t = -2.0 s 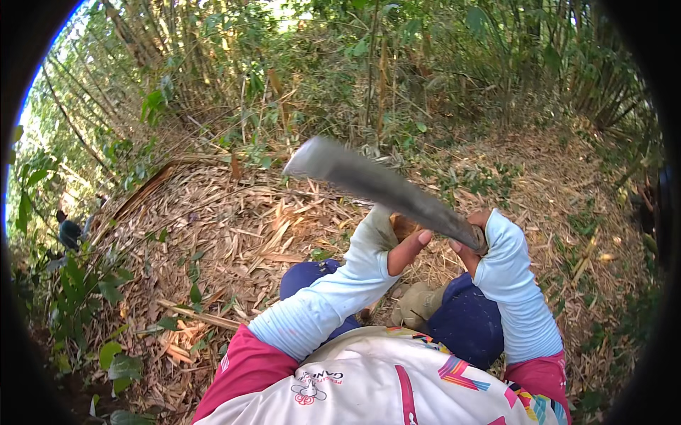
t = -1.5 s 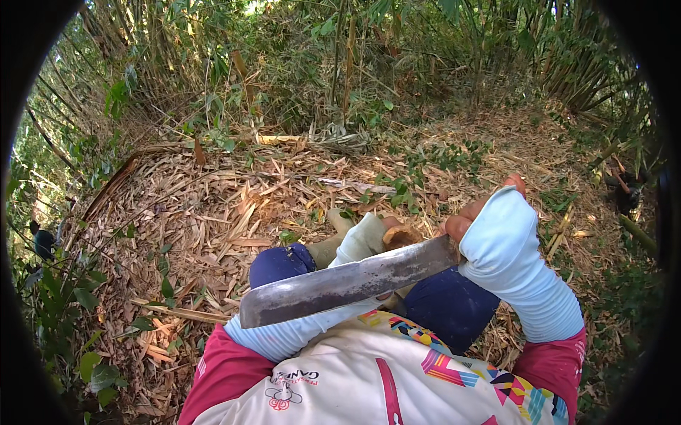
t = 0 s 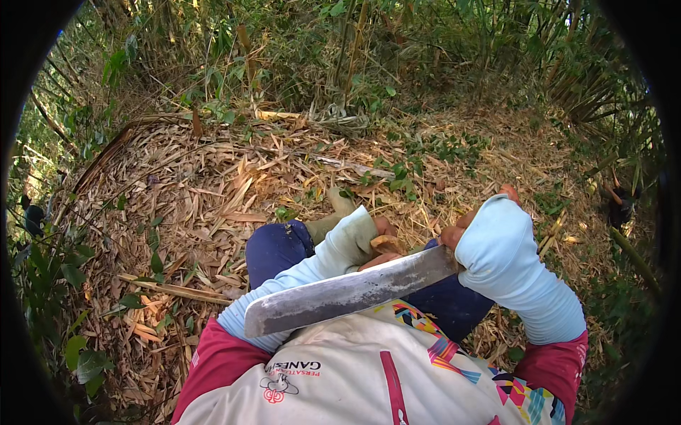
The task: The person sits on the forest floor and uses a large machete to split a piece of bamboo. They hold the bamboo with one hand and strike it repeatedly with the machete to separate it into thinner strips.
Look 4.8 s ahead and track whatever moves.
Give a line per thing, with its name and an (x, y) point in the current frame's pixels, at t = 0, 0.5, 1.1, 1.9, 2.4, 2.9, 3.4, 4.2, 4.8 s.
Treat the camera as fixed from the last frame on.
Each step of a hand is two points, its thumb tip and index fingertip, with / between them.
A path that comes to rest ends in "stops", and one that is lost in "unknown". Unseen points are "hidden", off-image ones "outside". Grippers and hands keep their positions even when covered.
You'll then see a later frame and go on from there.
large steel machete: (364, 288) (363, 291) (370, 309) (389, 247) (358, 285) (341, 282) (367, 284) (452, 148) (439, 159)
split bamboo piece: (387, 246) (390, 249) (390, 259) (364, 225) (389, 236) (340, 232) (340, 244) (358, 233) (362, 237)
left hand: (387, 239)/(393, 241) (399, 257)/(393, 257) (400, 264)/(389, 268) (370, 235)/(371, 225) (391, 248)/(404, 240) (344, 212)/(352, 223) (361, 262)/(355, 243) (356, 207)/(355, 205) (363, 212)/(359, 213)
right hand: (456, 252)/(456, 243) (452, 250)/(452, 242) (459, 254)/(456, 244) (479, 231)/(468, 206) (457, 254)/(452, 241) (424, 255)/(426, 248) (438, 259)/(438, 254) (478, 206)/(480, 199) (470, 207)/(467, 203)

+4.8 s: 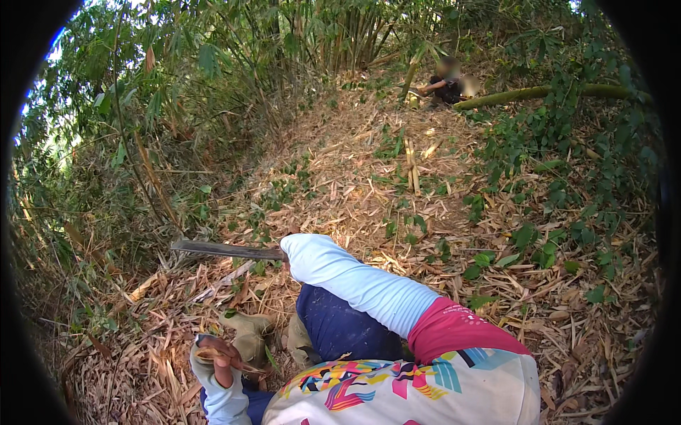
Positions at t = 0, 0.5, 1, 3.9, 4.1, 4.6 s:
large steel machete: (236, 252) (238, 260) (237, 263) (181, 262) (190, 247) (187, 259)
split bamboo piece: (234, 363) (230, 372) (226, 373) (231, 332) (238, 321) (244, 339)
left hand: (215, 351)/(219, 349) (217, 366)/(219, 360) (211, 368)/(211, 357) (362, 399)/(365, 363) (332, 407)/(329, 373) (238, 366)/(233, 356)
right hand: (291, 260)/(288, 257) (291, 264)/(289, 260) (293, 270)/(290, 263) (220, 318)/(228, 305) (223, 307)/(233, 298) (226, 320)/(232, 299)

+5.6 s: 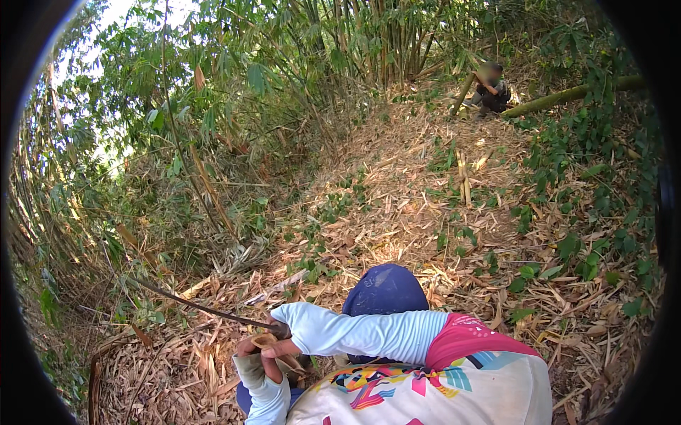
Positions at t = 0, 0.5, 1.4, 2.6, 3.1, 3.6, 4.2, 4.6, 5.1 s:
large steel machete: (216, 312) (227, 302) (229, 294) (264, 294) (261, 307) (265, 284) (250, 301) (272, 279) (266, 286)
split bamboo piece: (277, 354) (282, 359) (281, 356) (256, 366) (261, 371) (263, 367) (272, 369) (243, 347) (237, 348)
left hand: (265, 348)/(256, 340) (275, 357)/(263, 346) (291, 361)/(261, 337) (219, 350)/(218, 345) (233, 358)/(224, 353) (238, 354)/(236, 350) (268, 355)/(261, 355) (253, 342)/(254, 342) (243, 342)/(254, 337)
right hand: (267, 354)/(276, 336) (278, 357)/(280, 348) (278, 354)/(275, 346) (302, 330)/(289, 307) (306, 344)/(301, 325) (297, 334)/(306, 318) (296, 341)/(304, 326) (303, 333)/(309, 319) (303, 337)/(310, 323)

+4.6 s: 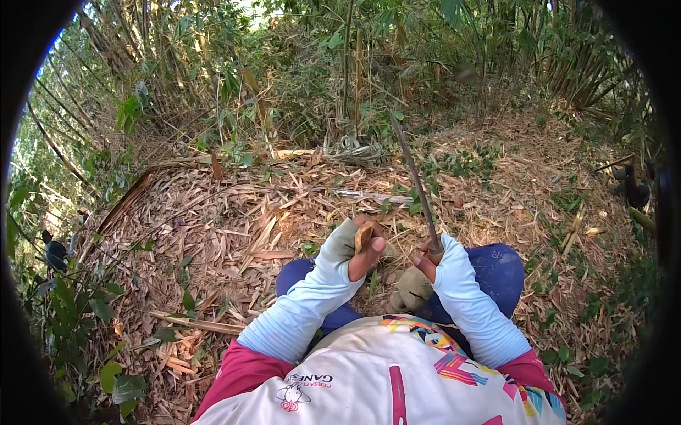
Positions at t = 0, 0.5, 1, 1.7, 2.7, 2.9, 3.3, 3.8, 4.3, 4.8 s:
large steel machete: (420, 191) (414, 194) (361, 260) (353, 313) (354, 302) (355, 299) (402, 264) (408, 262) (399, 245) (400, 231)
split bamboo piece: (364, 239) (355, 236) (374, 234) (404, 266) (403, 259) (404, 252) (435, 232) (428, 234) (424, 222) (417, 213)
left hand: (381, 241)/(378, 241) (372, 235)/(380, 236) (391, 243)/(381, 238) (413, 252)/(406, 258) (408, 252)/(415, 251) (412, 245)/(423, 245) (431, 231)/(433, 233) (433, 256)/(424, 233) (432, 242)/(426, 209) (414, 238)/(409, 206)
right hand: (413, 259)/(425, 251) (414, 264)/(427, 255) (437, 275)/(434, 254) (434, 277)/(435, 277) (441, 275)/(442, 265) (447, 269)/(443, 259) (466, 256)/(463, 248) (467, 251)/(463, 241) (454, 241)/(450, 230) (452, 235)/(446, 225)

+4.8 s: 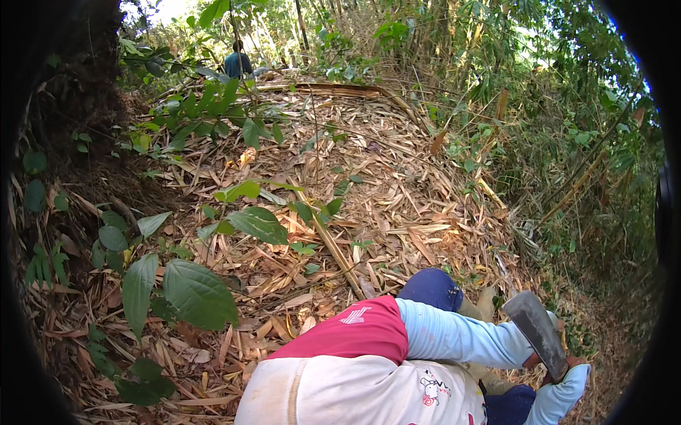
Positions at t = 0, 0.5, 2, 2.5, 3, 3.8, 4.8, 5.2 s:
large steel machete: (541, 336) (538, 339) (501, 326) (492, 326) (500, 326) (505, 325) (565, 315) (511, 320)
split bamboo piece: (562, 337) (562, 342) (541, 329) (542, 329) (543, 329) (545, 324) (550, 322) (546, 326)
left hand: (546, 349)/(562, 328) (549, 348)/(565, 325) (542, 327)/(549, 334) (538, 347)/(543, 328) (540, 349)/(543, 327) (542, 320)/(548, 318) (554, 331)/(554, 321) (542, 343)/(545, 319)
right hand: (556, 370)/(562, 361) (559, 370)/(567, 359) (543, 363)/(551, 359) (538, 366)/(549, 352) (549, 359)/(557, 351) (558, 349)/(561, 342) (565, 376)/(578, 367) (555, 353)/(558, 355)

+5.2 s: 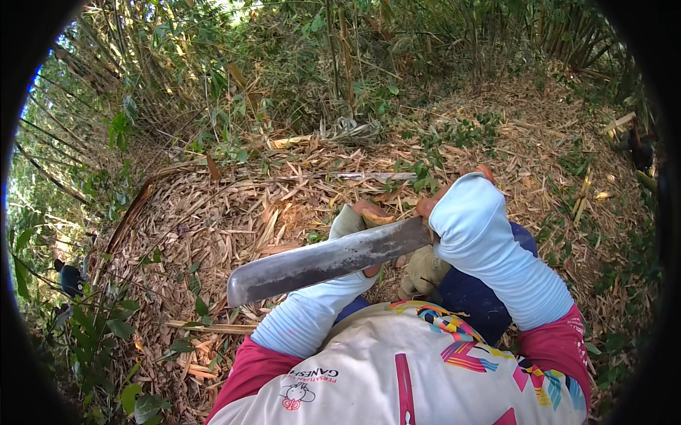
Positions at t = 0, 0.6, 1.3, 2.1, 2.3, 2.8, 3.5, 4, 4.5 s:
large steel machete: (343, 256) (339, 267) (344, 273) (371, 234) (354, 261) (352, 264) (354, 270) (372, 204) (480, 123)
split bamboo piece: (379, 220) (378, 225) (381, 226) (390, 226) (392, 226) (390, 227) (395, 229) (390, 226) (383, 222)
left hand: (391, 240)/(375, 212) (385, 237)/(379, 222) (388, 247)/(384, 224) (392, 229)/(391, 215) (397, 232)/(390, 217) (399, 234)/(389, 220) (413, 243)/(399, 224) (355, 214)/(381, 219) (393, 232)/(389, 216)
right hand: (430, 215)/(434, 213) (423, 220)/(425, 218) (432, 222)/(427, 210) (460, 227)/(461, 218) (443, 233)/(440, 221) (439, 229)/(440, 223) (440, 226)/(440, 221) (459, 171)/(457, 164) (503, 192)/(513, 190)

